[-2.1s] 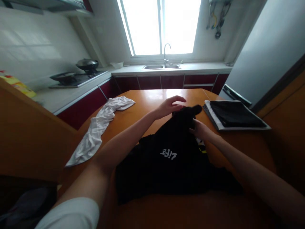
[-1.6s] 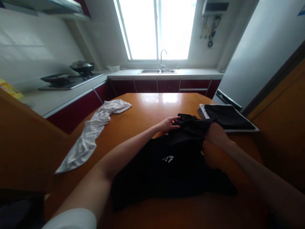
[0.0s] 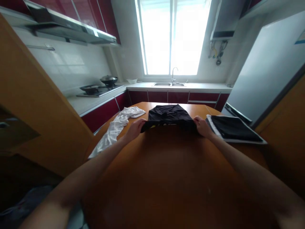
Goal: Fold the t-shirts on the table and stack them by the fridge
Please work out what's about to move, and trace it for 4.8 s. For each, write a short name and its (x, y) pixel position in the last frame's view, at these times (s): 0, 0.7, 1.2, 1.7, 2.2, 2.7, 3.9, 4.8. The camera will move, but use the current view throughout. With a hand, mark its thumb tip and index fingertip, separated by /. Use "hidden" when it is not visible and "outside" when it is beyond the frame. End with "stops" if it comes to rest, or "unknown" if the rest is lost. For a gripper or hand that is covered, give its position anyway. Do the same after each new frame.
black t-shirt with white LIFE print: (170, 116) (175, 147) (171, 145) (171, 146) (176, 155) (176, 164) (172, 162) (171, 158)
left hand: (145, 123)/(148, 124) (137, 145)/(136, 141) (124, 143)/(124, 138) (152, 174)/(156, 176) (144, 190)/(150, 186) (140, 194)/(152, 178) (153, 107)/(151, 107) (150, 108)/(148, 108)
right hand: (193, 121)/(191, 123) (216, 157)/(218, 155) (220, 156)/(218, 152) (210, 168)/(206, 167) (210, 189)/(205, 183) (223, 220)/(219, 220) (192, 113)/(192, 113) (193, 107)/(197, 106)

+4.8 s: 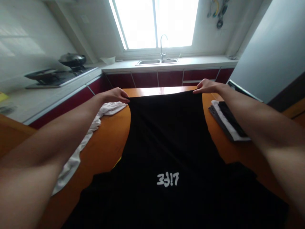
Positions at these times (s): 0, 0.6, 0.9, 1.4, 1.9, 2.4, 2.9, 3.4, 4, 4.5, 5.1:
black t-shirt with white LIFE print: (168, 169) (169, 155) (170, 152) (169, 153) (169, 146) (168, 146) (172, 165) (171, 175) (166, 179) (165, 175) (165, 172)
left hand: (130, 100)/(128, 100) (134, 87)/(132, 87) (137, 90)/(135, 90) (148, 104)/(146, 102) (154, 100)/(150, 94) (156, 128)/(156, 115) (143, 196)/(148, 170) (122, 197)/(123, 173) (171, 141)/(170, 128) (155, 126)/(154, 117) (152, 111)/(149, 106)
right hand: (194, 93)/(199, 90) (195, 84)/(196, 82) (194, 87)/(194, 87) (181, 100)/(185, 98) (182, 95)/(185, 93) (183, 118)/(181, 110) (209, 186)/(201, 163) (219, 202)/(216, 173) (176, 133)/(175, 122) (173, 129)/(175, 119) (185, 109)/(188, 103)

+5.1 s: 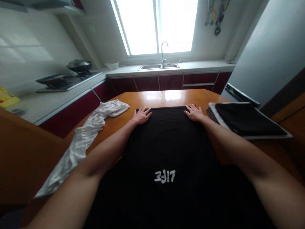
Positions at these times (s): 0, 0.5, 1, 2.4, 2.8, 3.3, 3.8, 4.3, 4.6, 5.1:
black t-shirt with white LIFE print: (165, 170) (166, 166) (167, 169) (168, 189) (168, 189) (167, 176) (166, 170) (166, 165) stops
left hand: (153, 113)/(151, 108) (157, 111)/(156, 107) (165, 165)/(168, 148) outside (128, 164)/(132, 156) unknown
right hand: (184, 111)/(187, 106) (177, 111)/(177, 106) (174, 160)/(170, 143) outside outside outside/(195, 210) (193, 158)/(185, 151) (195, 160)/(188, 148) (195, 159)/(189, 147) (182, 111)/(184, 106)

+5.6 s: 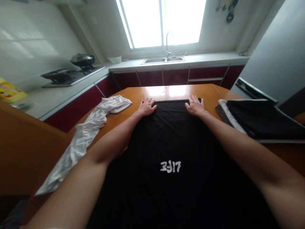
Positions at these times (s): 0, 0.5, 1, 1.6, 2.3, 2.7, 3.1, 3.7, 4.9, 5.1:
black t-shirt with white LIFE print: (171, 163) (170, 162) (173, 164) (172, 168) (174, 180) (174, 178) (174, 179) (175, 187) (174, 184) (175, 183)
left hand: (158, 106)/(156, 100) (167, 107)/(166, 101) (168, 157)/(169, 138) (173, 194)/(171, 166) outside outside outside outside outside outside
right hand: (184, 104)/(188, 99) (171, 106)/(174, 100) (175, 151)/(173, 135) (189, 181)/(192, 157) outside outside outside outside outside outside

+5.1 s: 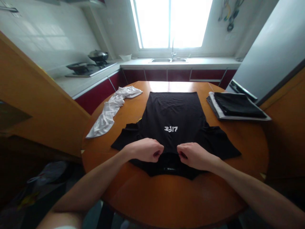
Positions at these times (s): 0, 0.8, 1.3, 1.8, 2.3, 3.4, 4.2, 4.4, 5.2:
left hand: (155, 157)/(157, 158) (170, 144)/(173, 131) (170, 144)/(172, 132) unknown
right hand: (183, 156)/(182, 158) (174, 144)/(174, 132) (175, 144)/(174, 132) (174, 145)/(174, 134) (174, 146)/(174, 135) (175, 145)/(174, 135) (167, 153)/(163, 145) (165, 154)/(160, 143) (169, 148)/(165, 144)

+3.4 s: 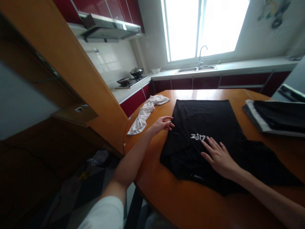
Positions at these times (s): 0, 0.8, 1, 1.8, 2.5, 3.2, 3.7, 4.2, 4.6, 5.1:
left hand: (172, 122)/(173, 118) (176, 126)/(179, 124) (177, 126)/(179, 125) (170, 120)/(173, 118) (168, 140)/(166, 138) (158, 154)/(161, 157) (167, 154)/(171, 141) (179, 130)/(177, 123) stops
right hand: (202, 152)/(201, 141) (195, 158)/(190, 150) (192, 158)/(187, 147) (196, 153)/(192, 149) (193, 146)/(189, 144) (195, 149)/(190, 147) (192, 151)/(187, 147) (183, 128)/(183, 128) (183, 126)/(182, 124) (183, 130)/(181, 123)

